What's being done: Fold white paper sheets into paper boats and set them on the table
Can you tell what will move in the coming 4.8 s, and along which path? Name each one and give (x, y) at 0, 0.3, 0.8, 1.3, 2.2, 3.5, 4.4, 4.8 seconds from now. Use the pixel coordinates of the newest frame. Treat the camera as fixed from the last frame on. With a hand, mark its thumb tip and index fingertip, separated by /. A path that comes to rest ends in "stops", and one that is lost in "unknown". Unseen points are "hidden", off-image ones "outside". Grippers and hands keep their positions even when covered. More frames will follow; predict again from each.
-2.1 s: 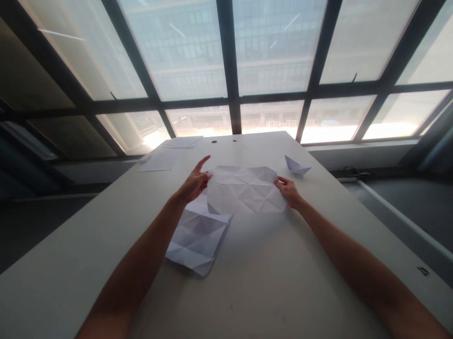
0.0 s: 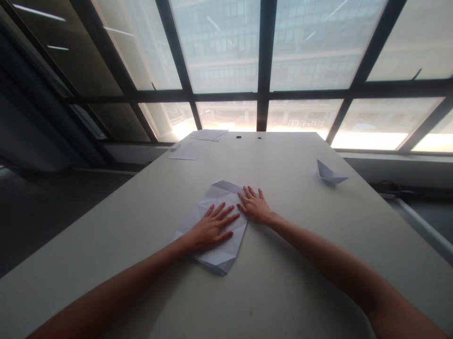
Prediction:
creased white paper sheet: (218, 221) (221, 222) (223, 219) (225, 213) stops
white origami boat paper: (329, 175) (329, 175) (329, 175) (329, 175) (285, 184) (285, 195) (278, 197) (280, 196)
left hand: (232, 233)/(239, 215) (233, 232)/(240, 214) (241, 197)/(244, 194) (261, 186)/(264, 187) (278, 181)/(279, 178) (272, 185)/(272, 185) (268, 178)/(271, 183) (271, 179)/(272, 186)
right hand: (238, 205)/(238, 193) (249, 196)/(253, 184) (230, 223)/(232, 207) (280, 195)/(275, 188) (294, 196)/(290, 195) (301, 179)/(299, 184) (285, 188)/(285, 191) (287, 188)/(285, 190)

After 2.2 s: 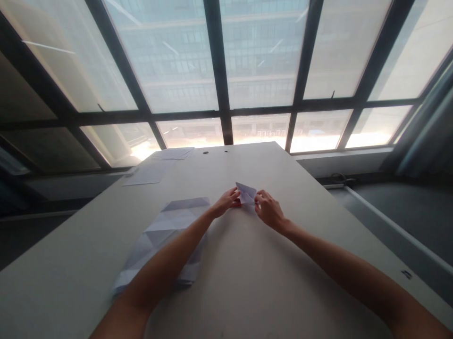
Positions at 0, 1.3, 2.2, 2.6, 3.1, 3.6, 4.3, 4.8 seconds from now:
white origami boat paper: (246, 194) (248, 205) (242, 207) (242, 207) (248, 194) (252, 190) (257, 199) (259, 212)
left hand: (241, 192)/(244, 189) (236, 197)/(238, 197) (231, 191)/(237, 195) (234, 192)/(237, 197) (229, 190)/(232, 195) (240, 201)/(233, 188) (228, 207)/(233, 197) (247, 216)/(247, 202)
right hand: (258, 204)/(255, 203) (262, 187)/(262, 191) (248, 198)/(250, 201) (250, 197)/(249, 199) (262, 188)/(262, 191) (270, 183)/(271, 188) (279, 190)/(279, 191) (272, 191)/(272, 191)

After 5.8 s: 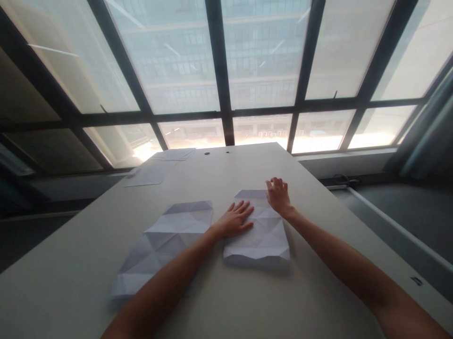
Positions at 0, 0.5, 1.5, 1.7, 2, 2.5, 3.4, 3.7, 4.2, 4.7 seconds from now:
left hand: (253, 225)/(255, 209) (247, 218)/(244, 203) (245, 219)/(247, 206) unknown
right hand: (267, 192)/(265, 183) (253, 209)/(255, 198) (258, 211)/(256, 203) unknown

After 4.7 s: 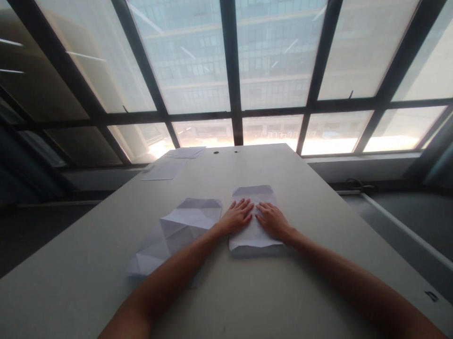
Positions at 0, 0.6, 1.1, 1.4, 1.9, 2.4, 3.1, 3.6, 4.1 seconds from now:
white origami boat paper: (256, 220) (258, 223) (258, 223) (258, 221) (257, 222) (257, 234) (258, 230) (259, 221) (256, 218)
left hand: (251, 216)/(254, 205) (256, 224)/(259, 206) (256, 221)/(257, 206) (256, 220)/(257, 206) (255, 222)/(256, 205) (255, 219)/(258, 205) (253, 215)/(254, 205) (253, 216)/(255, 205) (250, 213)/(252, 204)
right hand: (257, 215)/(255, 205) (259, 212)/(258, 201) (260, 211)/(260, 201) (261, 210)/(260, 201) (258, 213)/(257, 203) (259, 214)/(255, 203) (260, 212)/(257, 203) (265, 209)/(261, 204) (257, 216)/(256, 204)

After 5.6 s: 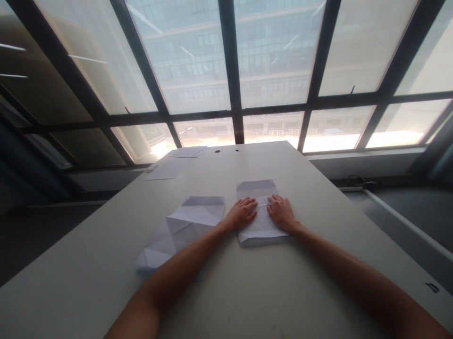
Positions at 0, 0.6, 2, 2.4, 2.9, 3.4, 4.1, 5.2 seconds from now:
white origami boat paper: (261, 213) (260, 213) (261, 233) (261, 231) (263, 218) (261, 211) stops
left hand: (255, 213)/(259, 204) (255, 212)/(257, 203) (256, 214)/(257, 202) (253, 209)/(252, 199) (258, 214)/(255, 202) (254, 210)/(258, 204) (250, 208)/(250, 198) (254, 211)/(255, 202)

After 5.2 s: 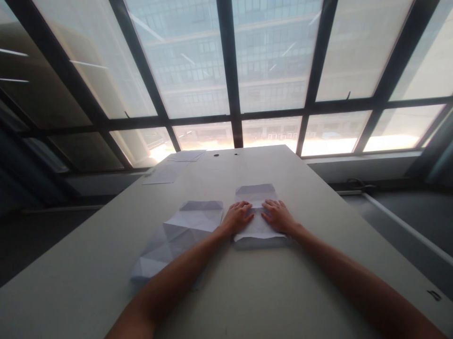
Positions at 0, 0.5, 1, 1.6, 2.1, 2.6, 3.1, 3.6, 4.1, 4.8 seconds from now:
left hand: (253, 215)/(254, 206) (248, 210)/(249, 209) (242, 197)/(241, 199) (236, 199)/(235, 191) (257, 221)/(259, 209) (261, 224)/(263, 207) (258, 220)/(256, 205) (258, 221)/(260, 206) stops
right hand: (263, 214)/(262, 205) (266, 208)/(265, 212) (269, 198)/(273, 189) (272, 200)/(272, 197) (270, 208)/(268, 195) (260, 213)/(259, 204) (263, 213)/(266, 201) (257, 218)/(256, 206) stops

